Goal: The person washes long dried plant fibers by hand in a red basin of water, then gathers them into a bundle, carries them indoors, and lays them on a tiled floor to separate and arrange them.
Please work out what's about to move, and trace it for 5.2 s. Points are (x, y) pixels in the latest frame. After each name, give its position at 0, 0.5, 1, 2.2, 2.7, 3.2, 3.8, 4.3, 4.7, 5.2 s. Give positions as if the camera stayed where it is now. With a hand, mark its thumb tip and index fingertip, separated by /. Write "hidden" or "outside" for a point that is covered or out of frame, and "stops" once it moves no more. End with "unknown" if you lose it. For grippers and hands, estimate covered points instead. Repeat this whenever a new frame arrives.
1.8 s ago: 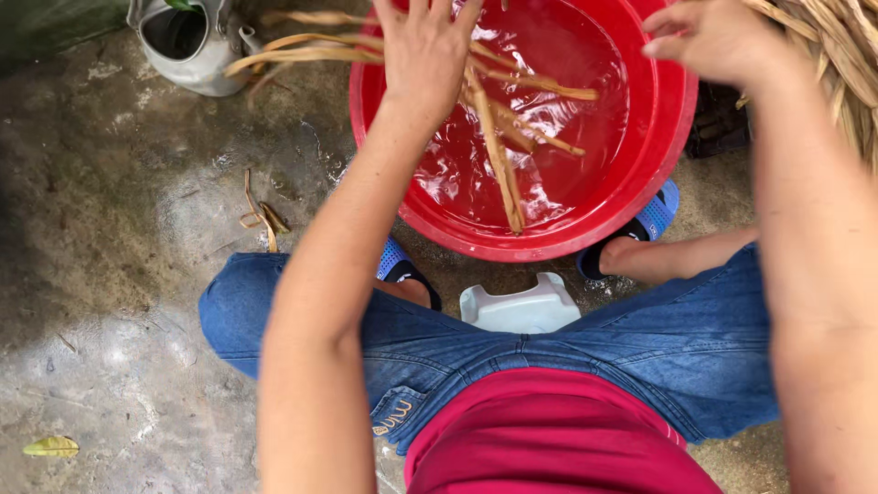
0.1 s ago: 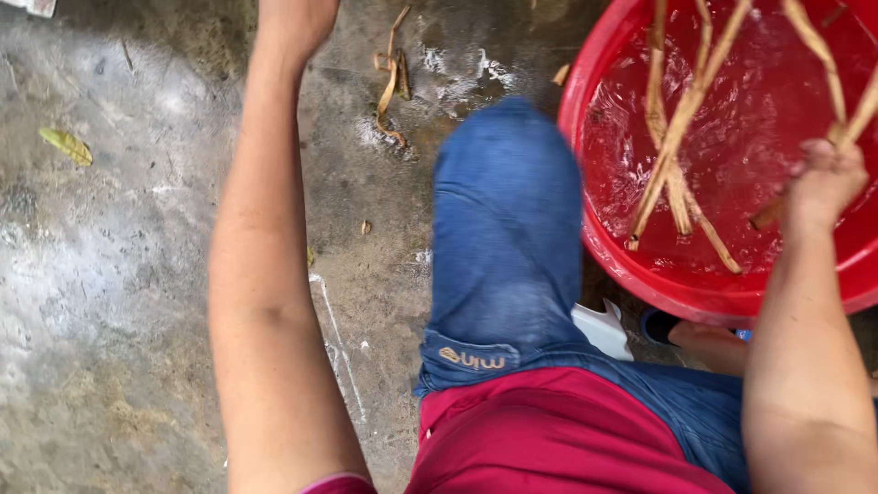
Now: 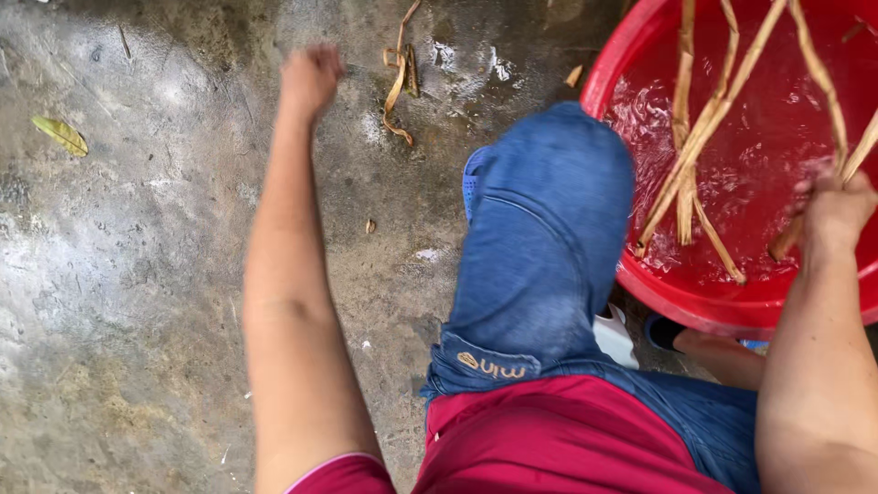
small bunch of dried fibers: (697, 137) (727, 139) (756, 145) (709, 128) (732, 132) (750, 221) (742, 214) (788, 135) (756, 216) (752, 135)
short curled fiber strip: (398, 78) (415, 62) hidden hidden hidden hidden hidden hidden hidden hidden
left hand: (343, 58)/(349, 65) (428, 82)/(420, 85) outside (681, 162)/(673, 178) (674, 176)/(667, 188) (652, 221)/(644, 233) (649, 215)/(635, 235) (643, 157)/(641, 170) (650, 187)/(641, 206) (637, 184)/(631, 198)
right hand: (825, 168)/(812, 167) (779, 197)/(768, 201) (812, 143)/(814, 131) (649, 181)/(637, 195) (680, 151)/(652, 166) (806, 192)/(781, 175) (743, 160)/(735, 158) (730, 124)/(674, 123) (781, 189)/(773, 186) (663, 135)/(651, 122)

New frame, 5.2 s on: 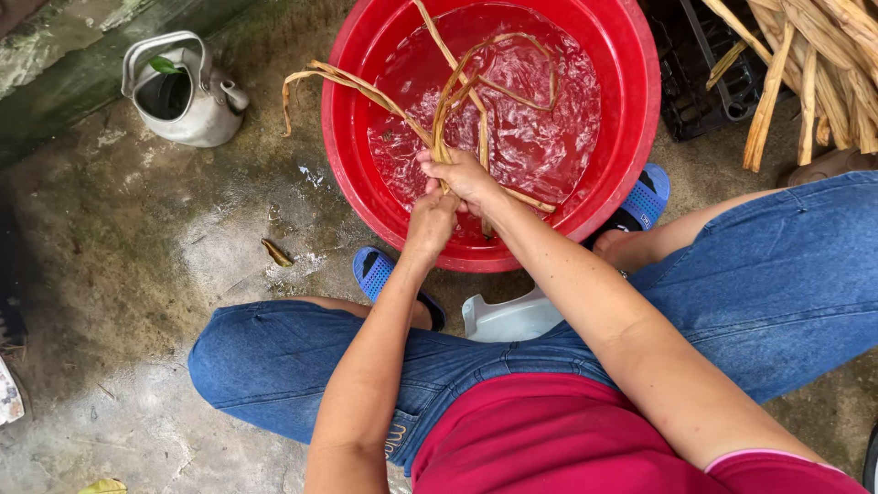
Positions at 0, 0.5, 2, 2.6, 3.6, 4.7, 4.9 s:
small bunch of dried fibers: (442, 123) (450, 127) (441, 131) (462, 144) (383, 126) (400, 138) (402, 140)
left hand: (453, 196)/(462, 207) (373, 181)/(387, 189) (459, 191)/(458, 183) (465, 206)/(465, 213) (387, 183)/(399, 182) (423, 181)/(427, 187) (430, 189)/(437, 184)
right hand: (422, 160)/(416, 156) (580, 80)/(553, 96) (473, 161)/(471, 162) (541, 109)/(527, 122) (519, 93)/(485, 122) (503, 179)/(504, 185) (534, 152)/(527, 156)

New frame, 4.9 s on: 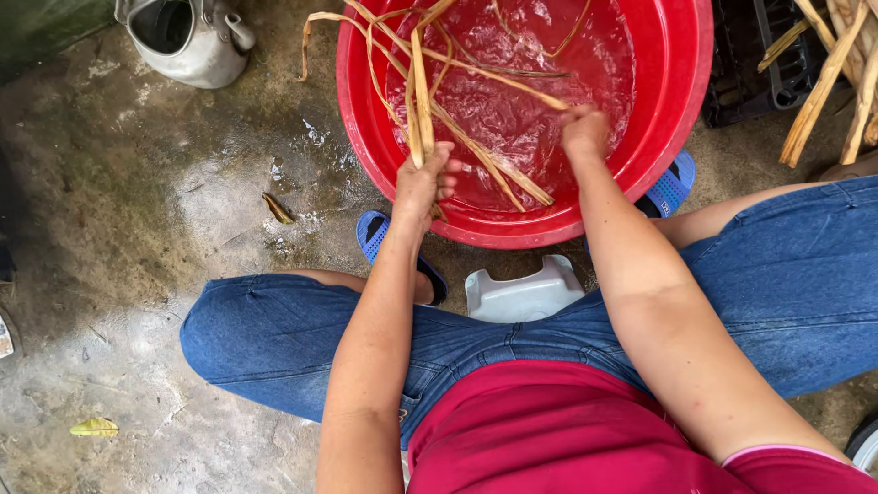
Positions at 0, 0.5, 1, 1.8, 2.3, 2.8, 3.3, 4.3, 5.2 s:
small bunch of dried fibers: (420, 96) (455, 83) (498, 95) (320, 74) (379, 96) (453, 97) (460, 116) (434, 92) (448, 87)
left hand: (446, 152)/(454, 148) (473, 146)/(482, 153) (495, 172)/(499, 185) (345, 118)/(358, 115) (400, 131)/(408, 135) (478, 153)/(487, 154) (446, 180)/(458, 186) (445, 145)/(448, 134) (467, 148)/(463, 143)
right hand: (557, 122)/(550, 125) (476, 109)/(471, 117) (576, 58)/(562, 69) (601, 62)/(596, 67) (536, 150)/(536, 135) (473, 123)/(475, 126) (600, 83)/(595, 84) (440, 189)/(437, 181) (464, 178)/(460, 184)

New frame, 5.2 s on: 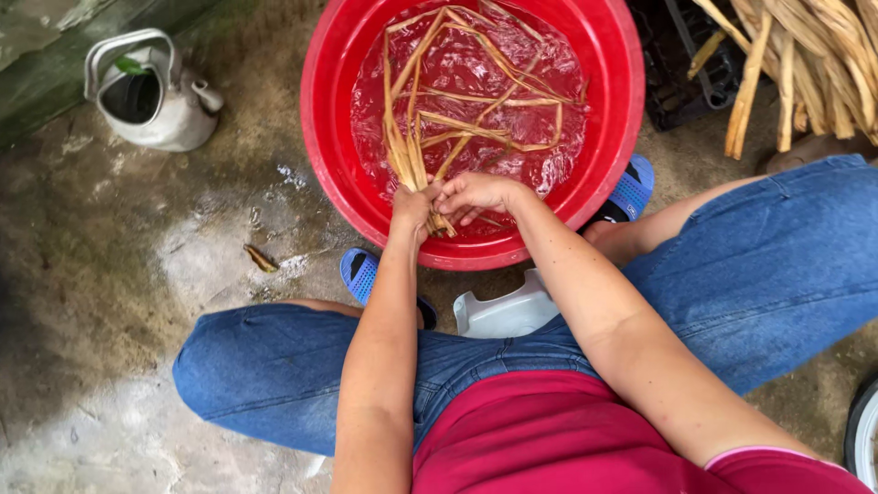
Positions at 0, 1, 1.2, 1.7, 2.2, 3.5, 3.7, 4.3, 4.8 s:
small bunch of dried fibers: (412, 123) (383, 135) (423, 137) (459, 182) (407, 118) (483, 156) (513, 142) hidden hidden
left hand: (437, 177)/(433, 172) (388, 177)/(397, 198) (448, 197)/(451, 222) (413, 247)/(419, 270) (447, 199)/(433, 185) (395, 114)/(399, 106) (369, 117)/(381, 110) unknown
right hand: (438, 205)/(436, 212) (455, 119)/(440, 138) (413, 162)/(410, 165) (574, 76)/(560, 69) (415, 169)/(418, 174) (550, 187)/(557, 174) (631, 169)/(639, 157) (798, 35)/(805, 15) (713, 62)/(723, 35)

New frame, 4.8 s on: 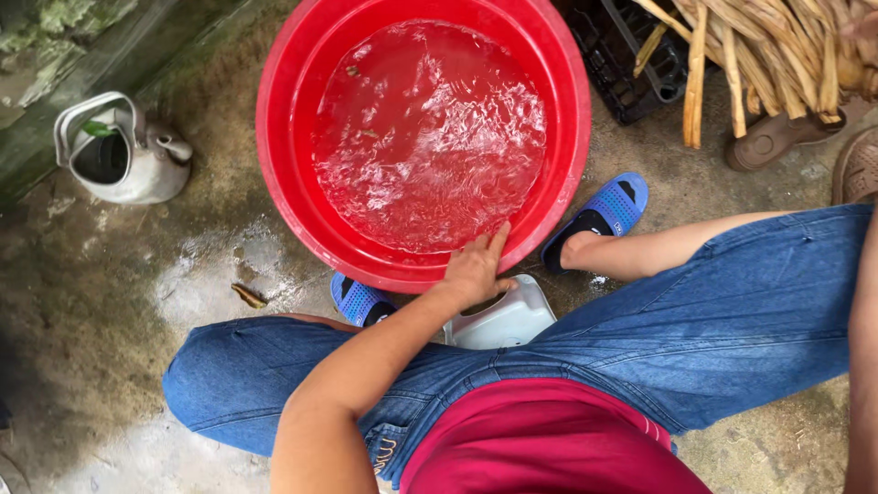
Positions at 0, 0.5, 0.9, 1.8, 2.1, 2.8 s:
red plastic basin: (424, 129) (420, 128) (384, 137) (384, 147) stops
large bundle of dried fibers: (768, 41) (768, 41) (768, 41) (768, 41) outside outside
left hand: (509, 279)/(500, 221) (480, 277)/(505, 228) (394, 291)/(431, 256) (572, 127)/(554, 95) outside/(617, 30) outside/(627, 22)
right hand: (643, 59)/(653, 28) (480, 235)/(486, 201) (484, 257)/(494, 216) (634, 78)/(669, 42) outside outside

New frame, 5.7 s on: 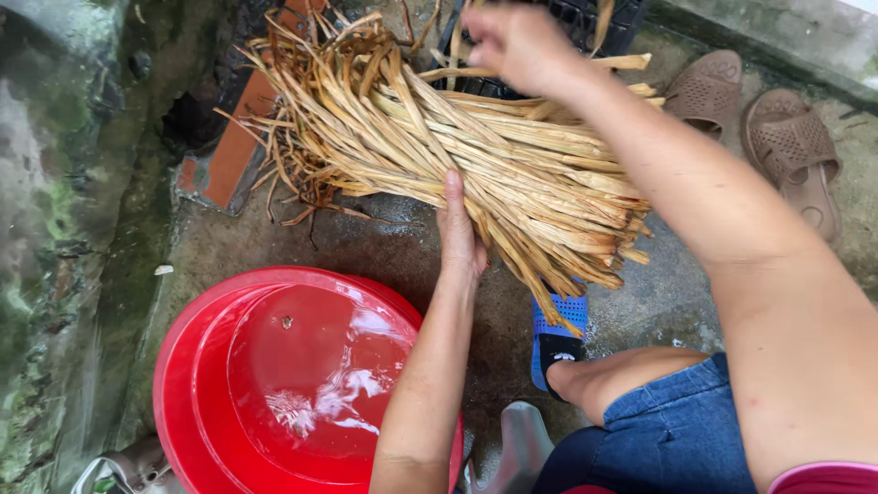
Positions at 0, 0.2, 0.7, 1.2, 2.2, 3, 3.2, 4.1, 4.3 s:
large bundle of dried fibers: (460, 151) (451, 152) (441, 160) (443, 169) (334, 263) hidden hidden hidden hidden
left hand: (449, 164)/(454, 161) (448, 167)/(458, 159) (447, 182)/(477, 170) (448, 198)/(475, 171) (332, 312)/(376, 278) unknown
right hand: (449, 55)/(452, 2) (439, 94)/(448, 83) (442, 118)/(460, 138) (441, 136)/(454, 153) (325, 331)/(347, 238) unknown

